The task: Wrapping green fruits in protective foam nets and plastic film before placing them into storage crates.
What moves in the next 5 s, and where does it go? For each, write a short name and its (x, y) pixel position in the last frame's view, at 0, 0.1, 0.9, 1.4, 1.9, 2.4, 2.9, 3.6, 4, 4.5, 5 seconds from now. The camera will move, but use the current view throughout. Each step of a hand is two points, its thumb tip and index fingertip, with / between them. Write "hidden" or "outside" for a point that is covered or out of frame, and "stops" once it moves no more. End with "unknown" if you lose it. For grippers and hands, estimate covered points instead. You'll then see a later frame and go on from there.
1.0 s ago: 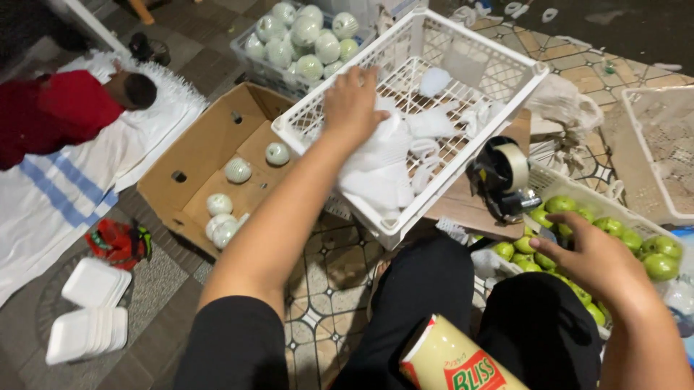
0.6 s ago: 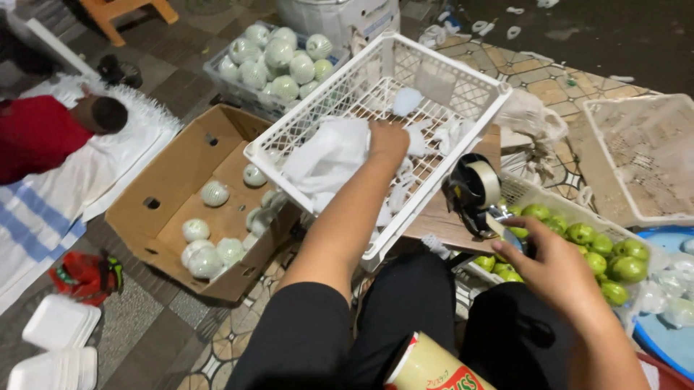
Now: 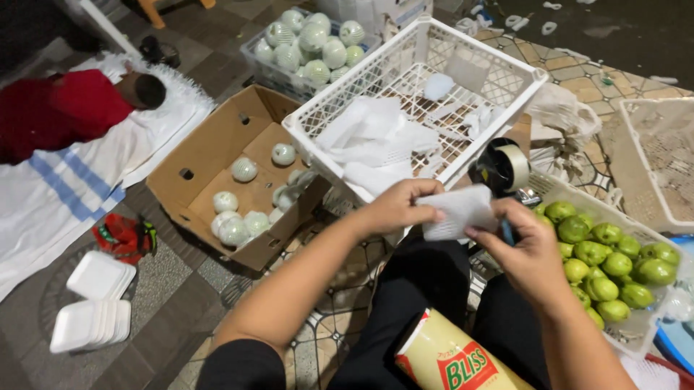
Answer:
white foam net sleeve: (458, 212) (456, 217) (434, 244) (433, 253) (439, 248) (428, 250) (425, 251) (432, 271) (420, 282) (396, 259) (425, 268)
blue utility knife: (506, 230) (493, 230) (472, 286) (465, 291) (515, 262) (495, 265) (485, 270) (488, 262) (460, 281) (460, 256) (465, 259)
left hand: (438, 213)/(443, 203) (444, 217)/(439, 201) (411, 218)/(413, 222) (407, 223)/(413, 223) (388, 233)/(385, 224) (408, 239)/(405, 227) (406, 260)/(406, 266) (423, 286)/(409, 237) (402, 284)/(417, 253) (398, 240)/(390, 235) (421, 263)/(415, 251)
right hand: (472, 236)/(483, 219) (464, 244)/(477, 230) (475, 244)/(444, 241) (453, 263)/(448, 254) (507, 241)/(508, 240) (470, 247)/(468, 239) (472, 239)/(481, 226) (456, 250)/(468, 236) (430, 287)/(431, 249) (446, 262)/(437, 227) (438, 256)/(443, 250)

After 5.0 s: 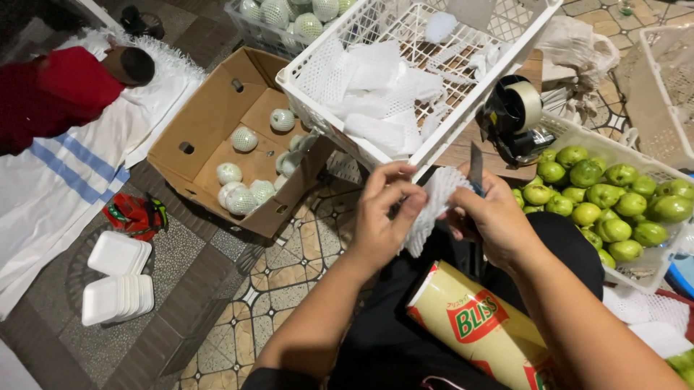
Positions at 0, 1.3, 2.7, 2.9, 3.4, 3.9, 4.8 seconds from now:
white foam net sleeve: (434, 206) (438, 187) (426, 185) (424, 189) (430, 191) (417, 201) (420, 185)
blue utility knife: (475, 195) (457, 223) hidden hidden hidden hidden hidden
left hand: (429, 201)/(422, 190) (419, 196)/(420, 202) (412, 205)/(416, 200) (413, 208)/(411, 208) (411, 217)/(406, 216) (397, 220)/(398, 216) (405, 205)/(400, 195)
right hand: (446, 194)/(452, 188) (434, 190)/(442, 197) (441, 203)/(434, 182) (435, 205)/(425, 185) (448, 201)/(450, 197) (436, 224)/(412, 189) (428, 194)/(425, 184)

